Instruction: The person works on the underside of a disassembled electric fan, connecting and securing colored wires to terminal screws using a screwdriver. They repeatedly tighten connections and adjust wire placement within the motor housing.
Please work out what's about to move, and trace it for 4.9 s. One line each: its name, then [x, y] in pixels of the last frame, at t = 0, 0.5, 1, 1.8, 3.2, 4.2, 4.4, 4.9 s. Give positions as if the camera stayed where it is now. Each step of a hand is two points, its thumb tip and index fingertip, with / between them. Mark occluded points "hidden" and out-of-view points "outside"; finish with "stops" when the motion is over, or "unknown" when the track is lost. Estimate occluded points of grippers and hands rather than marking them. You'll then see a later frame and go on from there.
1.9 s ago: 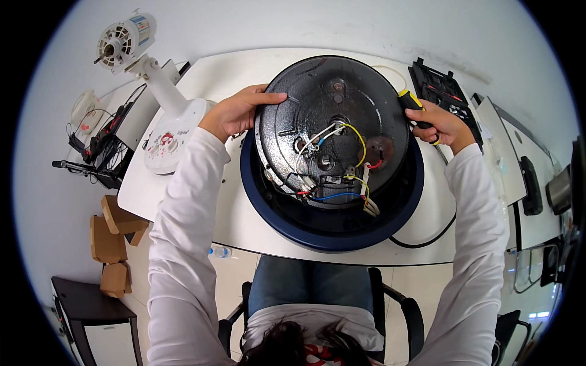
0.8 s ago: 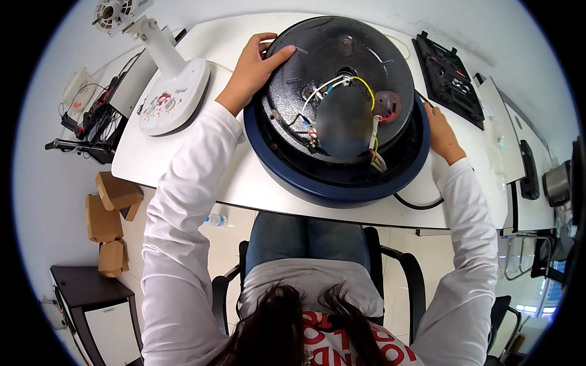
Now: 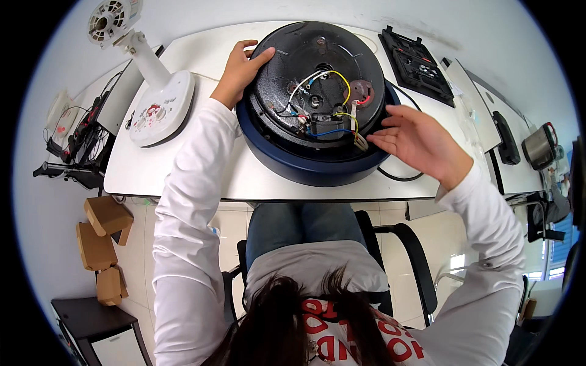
left hand: [275, 48]/[256, 43] [274, 45]/[258, 41] [271, 46]/[256, 44] [266, 47]/[251, 48] [261, 46]/[249, 40] [266, 50]/[256, 45] stops
right hand: [390, 106]/[375, 115] [365, 85]/[353, 93] [367, 94]/[361, 102] [357, 94]/[355, 95] [370, 113]/[361, 97] [324, 105]/[323, 105] [320, 103]/[320, 103] [382, 77]/[375, 61]

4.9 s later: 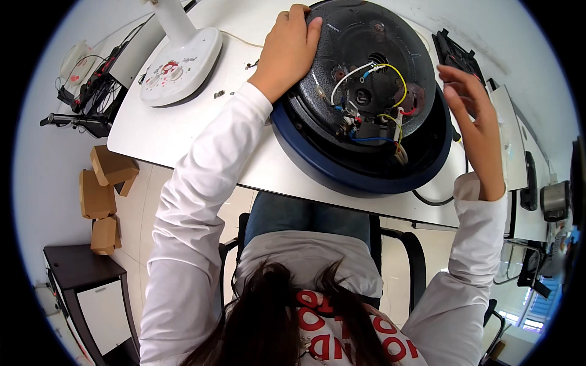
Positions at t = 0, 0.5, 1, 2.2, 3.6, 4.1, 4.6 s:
black round metal plate with wiring: [364, 73] [364, 71] [361, 70] [364, 71] [371, 72] [369, 65] [385, 62]
yellow wire: [401, 79] hidden hidden [389, 84] [399, 67] [401, 61] [406, 62]
left hand: [318, 22]/[304, 12] [319, 21]/[305, 11] [317, 22]/[302, 12] [368, 66]/[371, 58] [373, 51]/[367, 44] [378, 47]/[372, 40] [380, 48]/[371, 40]
right hand: [445, 91]/[441, 70] [378, 68]/[371, 60] [386, 85]/[375, 71] [425, 89]/[431, 68] [433, 91]/[435, 79] [436, 84]/[441, 74] [455, 65]/[435, 57]

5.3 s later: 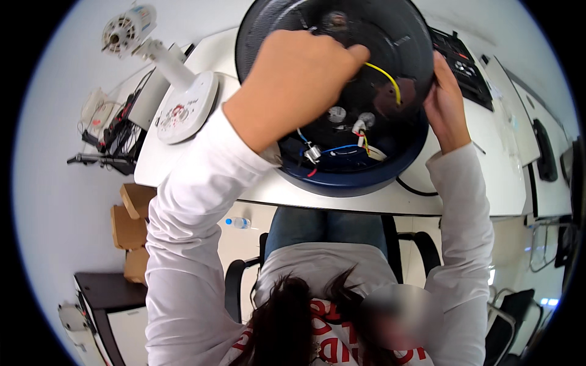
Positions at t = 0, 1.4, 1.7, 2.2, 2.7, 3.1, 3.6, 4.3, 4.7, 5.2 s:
black round metal plate with wiring: [341, 64] [314, 58] [320, 59] [326, 62] [328, 62] [332, 70] [333, 74] [332, 76] [337, 78] [339, 83]
yellow wire: [390, 78] [372, 100] [369, 100] [370, 97] [366, 86] [367, 84] [365, 75] [360, 76] [363, 75] [362, 64]
left hand: [346, 67]/[344, 60] [347, 105]/[335, 111] [347, 103]/[336, 100] [331, 97]/[340, 85] [320, 89]/[336, 76] [329, 81]/[341, 72] [336, 74]/[337, 70] [331, 87]/[340, 70] [332, 84]/[332, 72] [337, 68]/[330, 65]

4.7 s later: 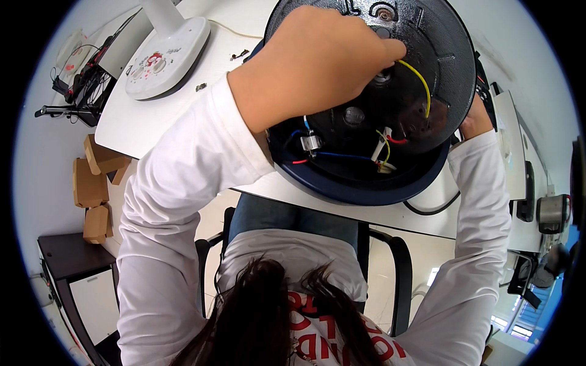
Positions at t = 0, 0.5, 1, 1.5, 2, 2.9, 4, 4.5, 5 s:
black round metal plate with wiring: [375, 66] [378, 73] [377, 72] [380, 74] [378, 73] [375, 70] [373, 70] [373, 73] [376, 82]
yellow wire: [424, 81] [428, 68] [421, 71] [408, 69] [403, 83] stops
left hand: [368, 71]/[371, 56] [383, 55]/[373, 48] [382, 56]/[373, 49] [377, 58]/[375, 52] [340, 116]/[347, 91] [350, 117]/[355, 99] [352, 115]/[351, 98] [353, 112]/[351, 93] [352, 110]/[351, 91]

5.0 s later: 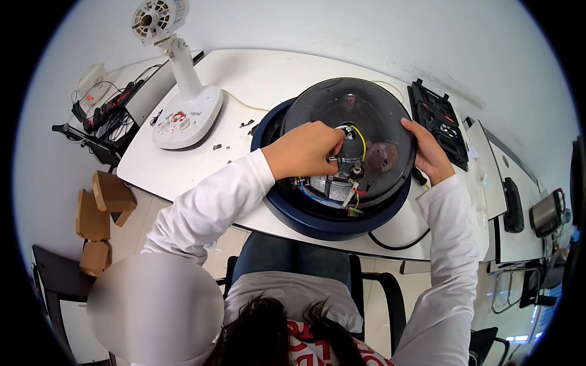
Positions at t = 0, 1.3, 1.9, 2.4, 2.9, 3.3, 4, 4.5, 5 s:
black round metal plate with wiring: [349, 143] [343, 131] [336, 137] [337, 138] [338, 137] [330, 146] [353, 182] [347, 141] [346, 142]
left hand: [330, 165]/[329, 151] [358, 175]/[352, 151] [361, 178]/[355, 159] [363, 176]/[358, 163] [369, 168]/[366, 153] [380, 162]/[380, 143] [358, 153]/[366, 140] [328, 162]/[338, 151] [338, 160]/[338, 149]
right hand: [403, 118]/[394, 122] [332, 128]/[321, 133] [326, 129]/[322, 134] [330, 130]/[321, 137] [324, 133]/[322, 132] [317, 135]/[314, 126] [315, 124]/[313, 118] [366, 151]/[365, 147] [363, 147]/[361, 140]

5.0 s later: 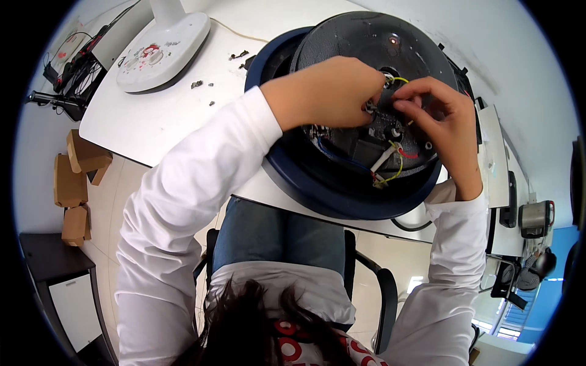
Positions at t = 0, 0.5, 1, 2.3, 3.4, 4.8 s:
black round metal plate with wiring: [380, 91] [377, 90] [377, 91] [376, 89] [377, 95] [376, 106]
yellow wire: [401, 81] [413, 98] [412, 94] [393, 81] [404, 83] [413, 81]
left hand: [365, 112]/[368, 99] [369, 115]/[363, 103] [368, 113]/[371, 94] [368, 116]/[367, 98] [361, 93]/[363, 100] [370, 99]/[367, 99]
right hand: [403, 103]/[402, 94] [420, 99]/[421, 91] [420, 99]/[415, 93] [391, 90]/[391, 83] [400, 102]/[403, 95] [387, 102]/[390, 92]

